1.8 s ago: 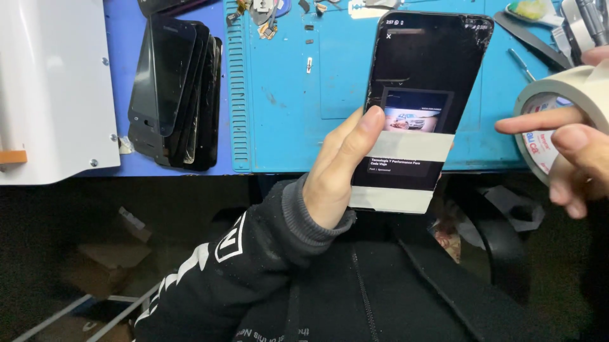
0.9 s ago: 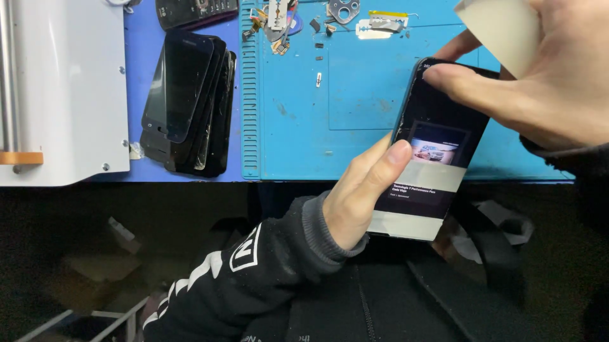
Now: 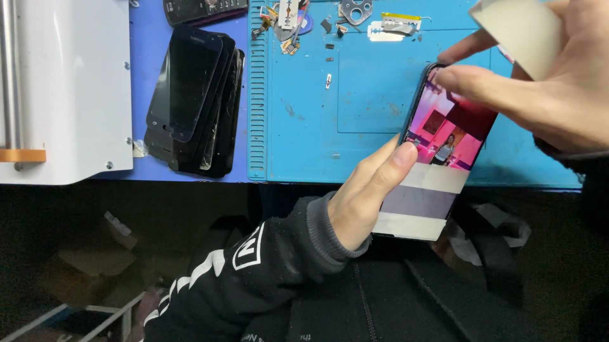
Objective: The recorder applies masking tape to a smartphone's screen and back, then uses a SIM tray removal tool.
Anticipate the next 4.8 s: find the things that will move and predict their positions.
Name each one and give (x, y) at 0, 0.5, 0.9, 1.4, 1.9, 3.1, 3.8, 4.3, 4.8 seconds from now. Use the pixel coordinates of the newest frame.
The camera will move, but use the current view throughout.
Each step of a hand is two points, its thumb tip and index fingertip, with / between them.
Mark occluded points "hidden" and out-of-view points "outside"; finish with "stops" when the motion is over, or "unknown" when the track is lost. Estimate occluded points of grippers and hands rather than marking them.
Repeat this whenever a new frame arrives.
smartphone with masking tape strips: (439, 152) (411, 158) (424, 163) (429, 178) (440, 180) (440, 180) (490, 142) (509, 108) (516, 114)
roll of masking tape: (519, 36) (606, 75) (605, 125) (553, 225) (473, 245) outside outside outside outside
left hand: (406, 146)/(443, 132) (426, 185)/(425, 138) (425, 194)/(394, 127) (362, 221)/(331, 130) (446, 228)/(441, 191) (454, 178)/(376, 108) (447, 127)/outside (478, 55)/outside (481, 66)/outside
right hand: (455, 72)/(475, 18) (568, 111)/(553, 112) (580, 168)/(559, 158) (525, 251)/(531, 168) (445, 275)/(447, 186) outside/(604, 141) outside outside/(598, 141) outside

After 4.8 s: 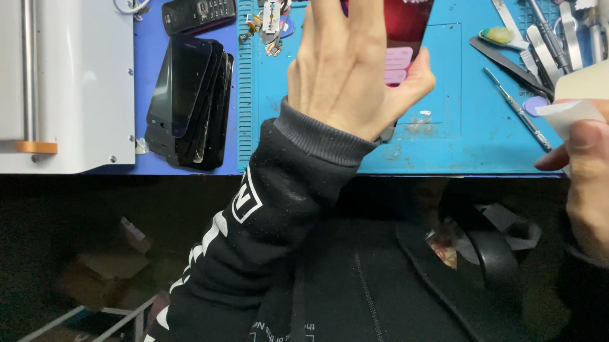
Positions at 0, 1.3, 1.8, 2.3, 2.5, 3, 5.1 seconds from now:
smartphone with masking tape strips: (402, 62) (299, 66) (312, 69) (313, 75) (315, 75) (314, 78) (376, 106)
roll of masking tape: (585, 90) (515, 32) (518, 37) (510, 34) (514, 35) (516, 35) outside
left hand: (414, 46)/outside (398, 84)/outside (404, 42)/(386, 2) (400, 29)/outside (401, 28)/outside (406, 27)/(386, 1) outside
right hand: (581, 125)/(556, 108) (447, 29)/(456, 28) (446, 22)/(453, 27) (435, 20)/(442, 23) (436, 24)/(442, 25) (438, 27)/(448, 27) (567, 4)/outside

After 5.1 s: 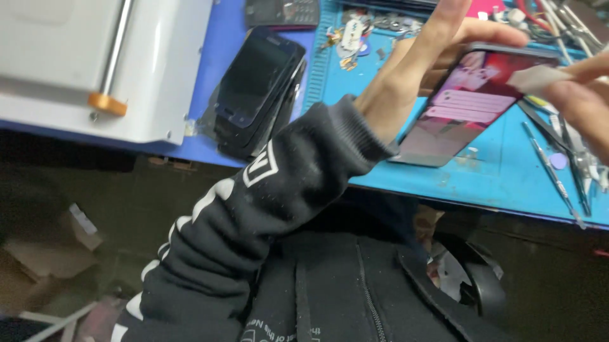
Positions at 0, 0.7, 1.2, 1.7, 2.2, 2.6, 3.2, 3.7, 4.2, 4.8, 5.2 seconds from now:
smartphone with masking tape strips: (468, 105) (459, 111) (460, 112) (464, 113) (463, 115) (463, 113) (463, 115) (464, 116) (474, 120) stops
roll of masking tape: (595, 87) (576, 109) (580, 109) (582, 110) (587, 107) (585, 109) (584, 110) (586, 119) (594, 107) (580, 87) (574, 91)
left hand: (432, 22)/(510, 50) (493, 93)/(481, 64) (497, 90)/(485, 66) (503, 87)/(488, 67) (503, 92)/(487, 66) (503, 92)/(491, 63) (501, 93)/(489, 65) (496, 85)/(491, 62) (508, 96)/(497, 81) (498, 97)/(499, 78) (509, 109)/(503, 67)
right hand: (557, 85)/(547, 79) (513, 97)/(506, 105) (513, 96)/(509, 106) (517, 100)/(513, 102) (512, 98)/(509, 101) (514, 99)/(518, 105) (517, 102)/(515, 100) (523, 112)/(511, 102) (537, 121)/(542, 96) (539, 119)/(527, 99) (535, 111)/(527, 94)

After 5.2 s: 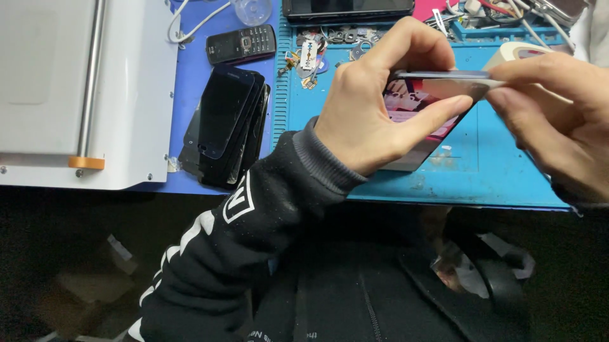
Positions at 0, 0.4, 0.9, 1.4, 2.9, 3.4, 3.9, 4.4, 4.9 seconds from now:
smartphone with masking tape strips: (426, 120) (427, 117) (418, 111) (425, 120) (326, 196) (355, 190) (332, 167) (355, 160) (360, 159)
roll of masking tape: (531, 74) (553, 102) (581, 111) (567, 143) (471, 144) stops
left hand: (460, 106)/(444, 67) (458, 103)/(459, 62) (443, 113)/(426, 31) (424, 169)/(431, 128) (325, 172)/(337, 144) (363, 169)/(366, 138) (339, 158)/(321, 120) (377, 173)/(327, 105) (382, 174)/(339, 106)
right hand: (498, 98)/(488, 82) (503, 99)/(500, 76) (541, 98)/(550, 76) (547, 137)/(567, 96) (404, 73)/(397, 47) unknown

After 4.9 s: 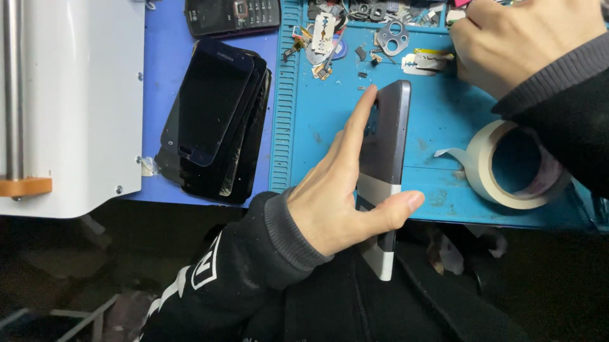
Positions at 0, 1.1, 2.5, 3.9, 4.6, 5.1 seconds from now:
smartphone with masking tape strips: (383, 179) (379, 183) (384, 178) (394, 187) stops
left hand: (413, 208)/(358, 94) (409, 209)/(358, 92) (412, 197)/(367, 99) (427, 212)/(380, 98) (433, 213)/(401, 90) (432, 218)/(406, 91)
right hand: (479, 42)/(492, 34) (488, 43)/(481, 34) (454, 115)/(470, 98) (453, 158)/(452, 141) (447, 155)/(445, 140) (441, 155)/(443, 140)

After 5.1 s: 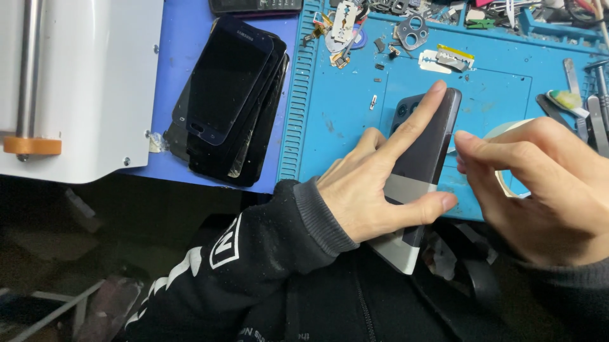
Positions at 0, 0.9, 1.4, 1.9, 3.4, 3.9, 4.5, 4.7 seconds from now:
smartphone with masking tape strips: (415, 179) (354, 210) (381, 202) (381, 201) (377, 202) (359, 211) (364, 198) (342, 205)
bent wire SIM ejector tool: (453, 134) (427, 117) (432, 126) stops
thin dark SIM tray: hidden hidden hidden hidden hidden hidden (411, 116) (423, 90)
left hand: (449, 211)/(433, 87) (374, 184)/(373, 116) (418, 213)/(375, 108) (420, 219)/(383, 106) (425, 215)/(389, 102) (394, 211)/(374, 110) (394, 189)/(369, 107) (360, 199)/(346, 116)
right hand: (462, 153)/(467, 137) (439, 128)/(438, 112) (416, 145)/(409, 104) (433, 141)/(421, 112) (468, 140)/(414, 123) (443, 153)/(400, 126) (468, 118)/(424, 97) (473, 111)/(432, 66)

